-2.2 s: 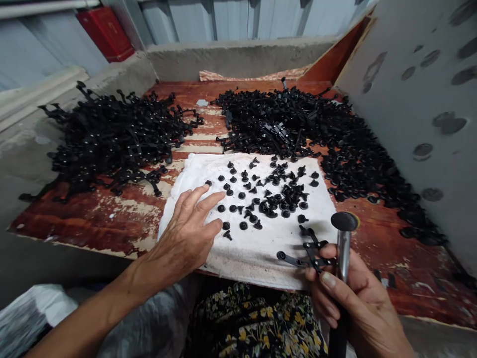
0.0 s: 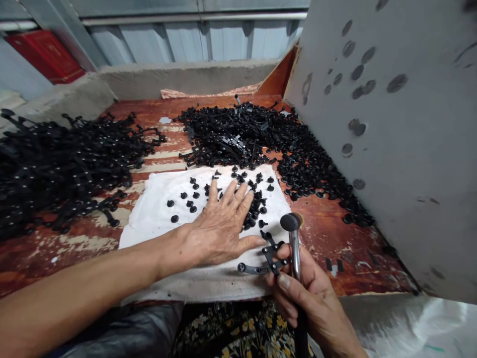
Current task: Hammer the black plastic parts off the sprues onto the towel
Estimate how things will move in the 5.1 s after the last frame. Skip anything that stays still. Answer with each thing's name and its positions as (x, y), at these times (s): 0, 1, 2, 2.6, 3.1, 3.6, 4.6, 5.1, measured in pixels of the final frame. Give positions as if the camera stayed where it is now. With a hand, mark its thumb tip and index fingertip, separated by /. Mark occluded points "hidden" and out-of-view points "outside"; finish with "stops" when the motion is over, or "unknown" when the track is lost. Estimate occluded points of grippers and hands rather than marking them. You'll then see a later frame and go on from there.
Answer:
small mallet with yellow and black faces: (295, 261) (307, 263) (301, 271) (274, 311) (230, 313) (262, 301) stops
black plastic scissor linkage: (270, 259) (281, 258) (274, 261) (230, 312) (196, 353) (166, 307) stops
left hand: (264, 239)/(254, 196) (268, 203)/(270, 177) (236, 234)/(240, 217) (232, 339)/(226, 331) (207, 346)/(203, 345) (188, 282)/(179, 289) stops
right hand: (278, 270)/(278, 257) (289, 270)/(287, 256) (277, 274)/(281, 260) (248, 314)/(252, 284) (202, 318)/(215, 306) (250, 307)/(242, 289) (251, 306)/(244, 291) (251, 309)/(244, 295)

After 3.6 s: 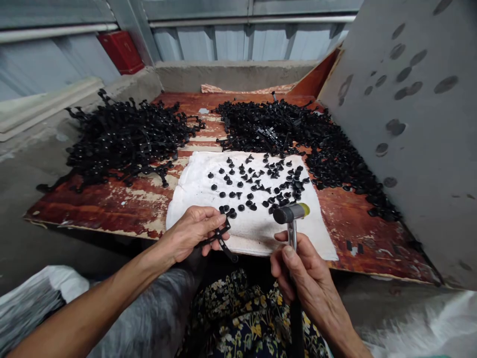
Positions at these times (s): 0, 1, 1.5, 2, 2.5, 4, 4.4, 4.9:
small mallet with yellow and black faces: (292, 245) (293, 247) (293, 248) (294, 248) (291, 247) (267, 220) (256, 221) (263, 216)
left hand: (239, 216)/(223, 229) (241, 214)/(222, 227) (242, 213)/(222, 227) (237, 212)/(221, 224) (237, 215)/(220, 225) (235, 217)/(222, 226) (230, 218)/(220, 227) (230, 216)/(220, 227)
right hand: (284, 243)/(273, 239) (284, 245)/(274, 242) (284, 247)/(274, 245) (285, 248)/(274, 245) (283, 246)/(272, 244) (277, 239)/(254, 203) (275, 242)/(245, 203) (274, 240)/(248, 201)

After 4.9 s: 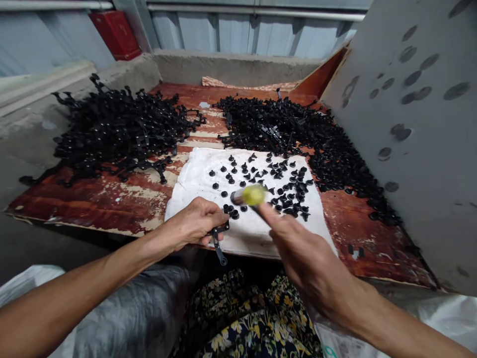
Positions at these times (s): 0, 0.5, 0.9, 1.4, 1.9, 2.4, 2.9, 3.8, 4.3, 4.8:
small mallet with yellow and black faces: (270, 219) (261, 222) (248, 219) (247, 206) (280, 219) (282, 220) (282, 220) (277, 221) (256, 210) (259, 209)
black plastic scissor linkage: (215, 233) (216, 232) (237, 252) (220, 230) (213, 213) stops
left hand: (233, 217)/(223, 228) (236, 218)/(222, 226) (239, 245)/(233, 260) (235, 224)/(226, 222) (226, 204)/(211, 206) (227, 205)/(214, 206) (228, 205)/(214, 206) (225, 204)/(213, 206) stops
right hand: (279, 243)/(254, 202) (278, 242)/(254, 205) (243, 228)/(249, 236) (236, 212)/(243, 220) (268, 221)/(271, 233) (272, 225)/(272, 236) (272, 224)/(273, 239) (272, 225)/(267, 234) (272, 232)/(247, 198) unknown

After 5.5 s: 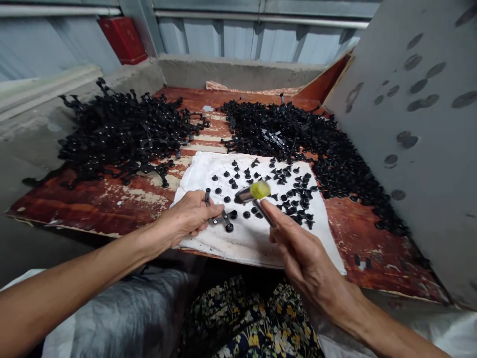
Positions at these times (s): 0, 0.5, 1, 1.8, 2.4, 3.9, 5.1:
small mallet with yellow and black faces: (269, 218) (284, 216) (283, 216) (262, 206) (250, 196) (263, 200) (304, 227)
black plastic scissor linkage: (218, 217) (220, 221) (219, 221) (214, 216) (213, 215) (228, 219) (241, 231)
left hand: (225, 206)/(215, 210) (233, 204)/(218, 217) (231, 202)/(219, 217) (225, 203)/(210, 213) (223, 202)/(210, 211) (212, 202)/(209, 219) (255, 225)/(238, 235)
right hand: (278, 237)/(261, 200) (286, 226)/(276, 199) (286, 227)/(276, 200) (272, 223)/(251, 192) (266, 216)/(241, 182) (250, 204)/(254, 210) (296, 230)/(296, 243)

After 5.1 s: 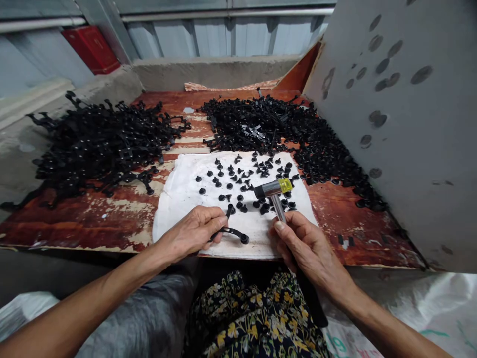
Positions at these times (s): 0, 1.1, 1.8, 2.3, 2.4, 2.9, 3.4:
small mallet with yellow and black faces: (281, 216) (269, 215) (258, 214) (274, 209) (276, 212) stops
left hand: (235, 220)/(222, 233) (234, 219)/(213, 231) (227, 219)/(212, 232) (227, 217)/(211, 230) (227, 218)/(210, 232) (228, 219)/(208, 229) (229, 222)/(207, 229)
right hand: (273, 220)/(277, 232) (274, 228)/(257, 199) (277, 237)/(248, 199) (279, 223)/(265, 187) (280, 222)/(267, 191) (281, 222)/(270, 196) (279, 223)/(266, 194)

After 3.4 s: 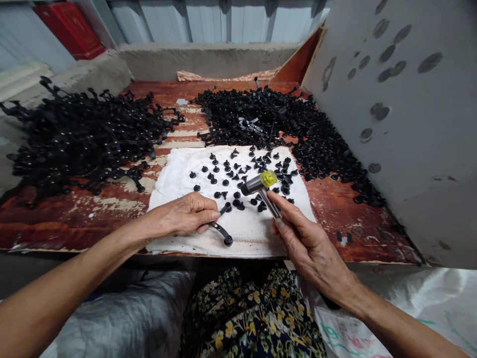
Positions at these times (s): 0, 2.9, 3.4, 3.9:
small mallet with yellow and black faces: (274, 211) hidden hidden (303, 200)
left hand: (224, 221)/(201, 229) (137, 133)/(135, 128) (140, 129)/(137, 128) (149, 135)/(150, 124)

